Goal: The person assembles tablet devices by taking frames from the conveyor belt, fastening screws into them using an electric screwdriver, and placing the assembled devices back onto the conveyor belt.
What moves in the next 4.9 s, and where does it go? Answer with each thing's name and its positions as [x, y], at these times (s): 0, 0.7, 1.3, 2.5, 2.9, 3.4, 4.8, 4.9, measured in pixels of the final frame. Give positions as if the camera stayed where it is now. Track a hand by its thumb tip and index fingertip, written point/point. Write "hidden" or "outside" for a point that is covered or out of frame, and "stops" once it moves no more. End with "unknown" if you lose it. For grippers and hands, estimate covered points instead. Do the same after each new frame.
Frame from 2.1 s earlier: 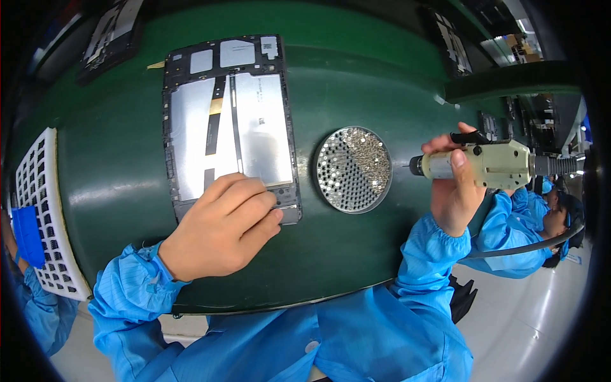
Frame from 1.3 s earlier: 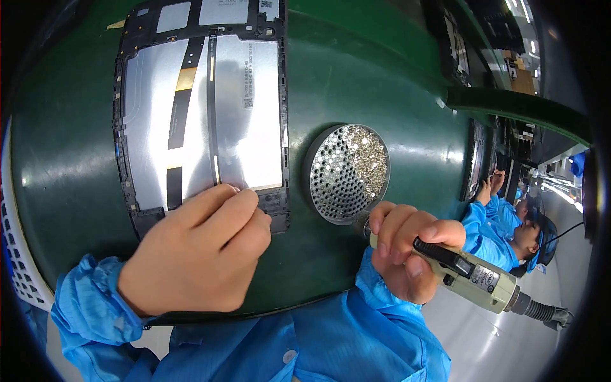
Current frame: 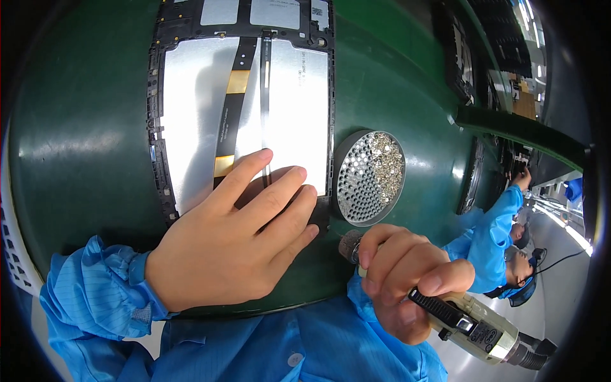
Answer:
pale green electric screwdriver: [466, 323] [488, 295] [455, 378] hidden hidden hidden [458, 240] [459, 241]
black and silver tablet frame: [244, 110] [247, 105] [151, 121] [154, 125] [155, 127] [100, 143] [170, 139] [155, 145]
left hand: [283, 247]/[300, 230] [274, 250]/[294, 232] [203, 283]/[231, 270] [192, 299]/[188, 295] [190, 297]/[188, 290] [204, 295]/[202, 282] [194, 305]/[206, 313] [191, 305]/[202, 311]
right hand: [395, 316]/[438, 284] [427, 297]/[463, 265] [388, 359]/[432, 323] outside outside outside [425, 222]/[457, 204] [427, 221]/[461, 204]

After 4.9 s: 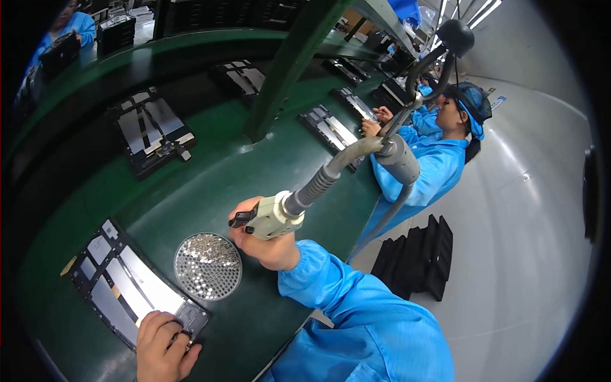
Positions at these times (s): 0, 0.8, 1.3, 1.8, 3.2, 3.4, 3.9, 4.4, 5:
pale green electric screwdriver: [272, 217] [303, 179] [304, 178] [310, 169] [311, 174] [307, 174] [305, 178] [301, 192] [231, 223]
black and silver tablet frame: [131, 286] [59, 189] [54, 252] [54, 252] [54, 252] [54, 252] [54, 252] [54, 252] hidden
black and silver tablet frame: [152, 129] [152, 129] [142, 119] [133, 139] [152, 298] [149, 296] [148, 293] [141, 288] [147, 283]
left hand: [191, 345]/[187, 337] [105, 210]/[95, 184] [154, 161]/[152, 137] [129, 176]/[127, 158] [218, 346]/[218, 331] [222, 338]/[220, 324] [221, 336]/[216, 327] [217, 332]/[217, 316] [222, 325]/[225, 310]
right hand: [238, 233]/[237, 211] [267, 199]/[270, 180] [273, 196]/[275, 175] [278, 187]/[282, 166] [276, 193]/[274, 170] [272, 195]/[269, 173] [271, 199]/[267, 175] [267, 202]/[264, 167] [216, 240]/[209, 207]

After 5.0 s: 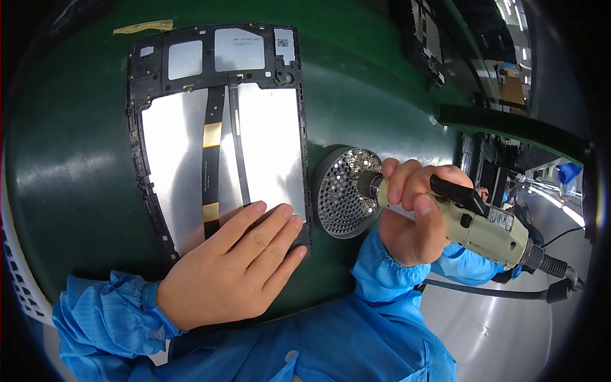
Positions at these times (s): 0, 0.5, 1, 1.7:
pale green electric screwdriver: [475, 224] [471, 226] [470, 228] [441, 335]
right hand: [423, 206]/[450, 166] [420, 208]/[444, 170] [416, 203]/[443, 168] [371, 317]/[407, 297]

